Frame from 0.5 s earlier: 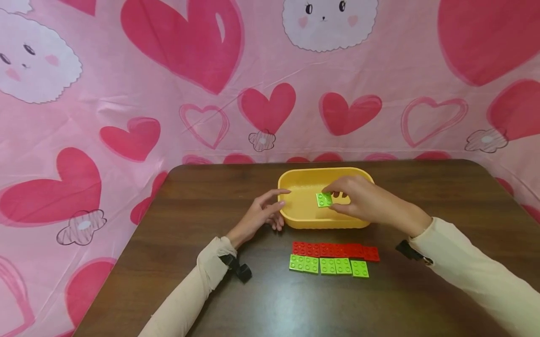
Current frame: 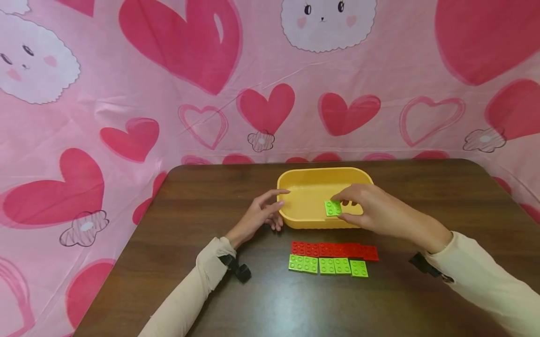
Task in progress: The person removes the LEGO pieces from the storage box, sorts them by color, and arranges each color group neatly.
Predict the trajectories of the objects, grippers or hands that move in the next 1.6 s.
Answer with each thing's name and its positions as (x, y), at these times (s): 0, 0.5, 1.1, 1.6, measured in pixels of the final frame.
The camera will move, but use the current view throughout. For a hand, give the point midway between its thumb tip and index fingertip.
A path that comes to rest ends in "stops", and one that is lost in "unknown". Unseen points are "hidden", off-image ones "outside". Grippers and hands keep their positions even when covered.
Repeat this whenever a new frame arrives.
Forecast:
small lime green LEGO brick: (333, 208) (349, 223) (365, 245) (376, 265)
right hand: (338, 213) (353, 229) (368, 251) (380, 272)

